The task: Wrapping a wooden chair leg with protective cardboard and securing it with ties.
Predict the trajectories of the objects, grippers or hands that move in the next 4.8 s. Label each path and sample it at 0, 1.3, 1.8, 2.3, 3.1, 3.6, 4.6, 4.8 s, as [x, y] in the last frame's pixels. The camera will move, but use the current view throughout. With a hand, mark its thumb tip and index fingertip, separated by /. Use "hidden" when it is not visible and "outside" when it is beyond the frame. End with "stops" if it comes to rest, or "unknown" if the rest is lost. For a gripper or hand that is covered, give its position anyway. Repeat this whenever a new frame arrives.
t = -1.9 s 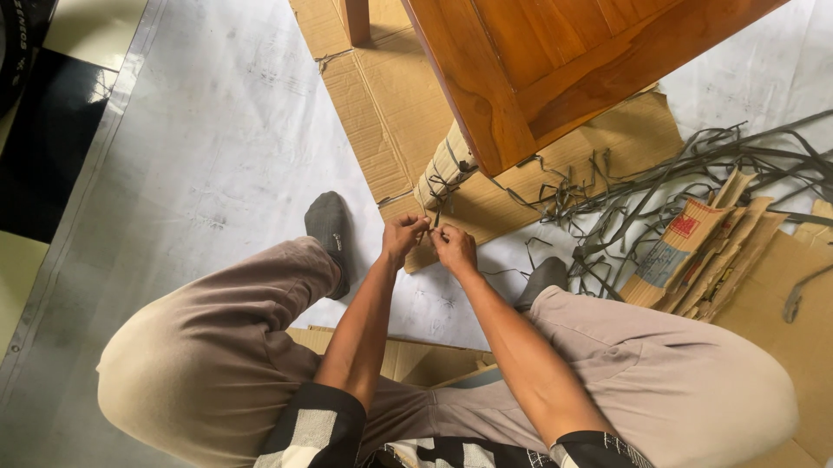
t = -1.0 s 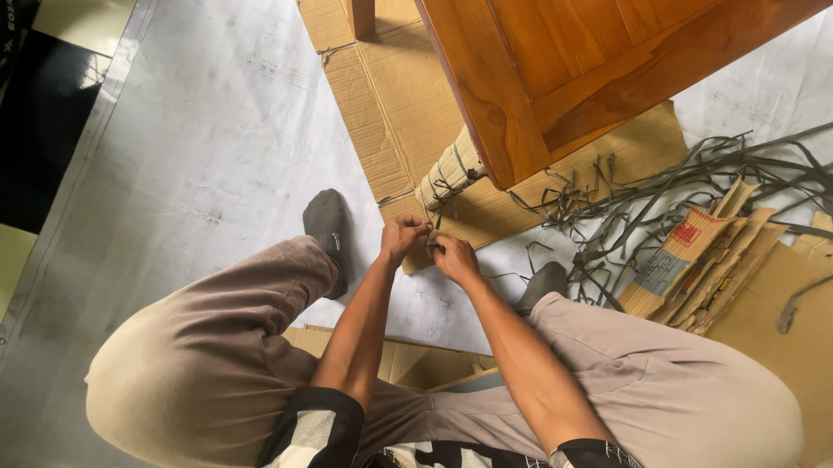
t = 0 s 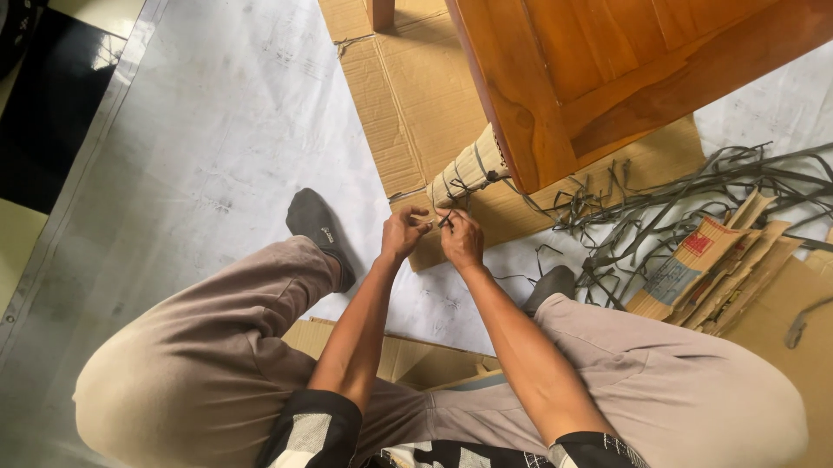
left hand: [430, 230]/[428, 217] [434, 216]/[436, 210] [432, 223]/[437, 210] [427, 213]/[426, 210] [422, 200]/[421, 197] [436, 219]/[433, 217] [438, 228]/[437, 223] [435, 226]/[436, 219]
right hand: [444, 222]/[436, 214] [442, 217]/[438, 217] [437, 219]/[438, 215] [455, 213]/[457, 215] [462, 215]/[468, 213] [448, 231]/[449, 230] [440, 212]/[445, 210] [450, 214]/[438, 204]

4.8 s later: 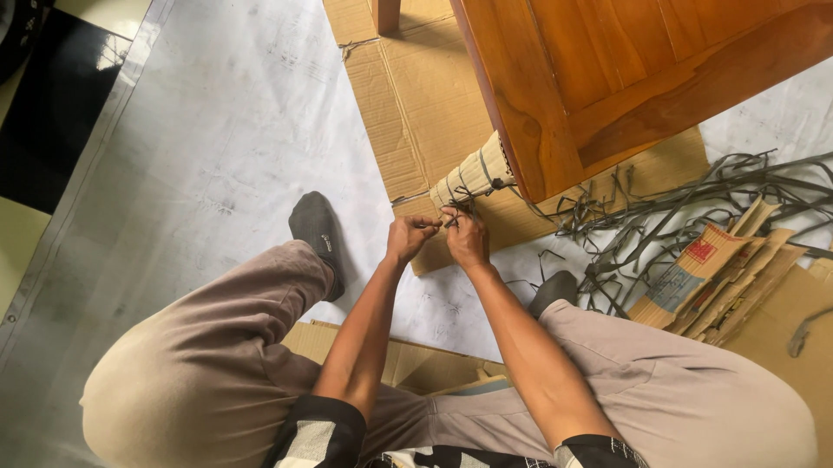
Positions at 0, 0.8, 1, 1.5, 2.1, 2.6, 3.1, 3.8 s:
left hand: [436, 232]/[438, 226] [438, 211]/[438, 216] [437, 210]/[438, 218] [435, 212]/[437, 219] [437, 224]/[435, 216] [436, 225]/[437, 216] [430, 218]/[431, 215] [428, 215]/[430, 212]

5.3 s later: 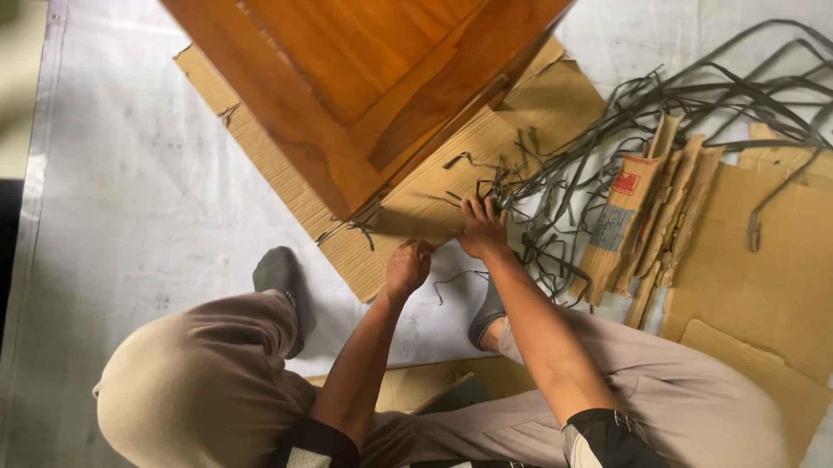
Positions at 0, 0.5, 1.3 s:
tangled bunch of black straps: [573, 169] [584, 180] [580, 151]
left hand: [428, 256]/[434, 251] [434, 257]/[438, 253] [421, 228]/[416, 227]
right hand: [460, 230]/[464, 202] [500, 233]/[515, 237] [528, 201]/[535, 208]

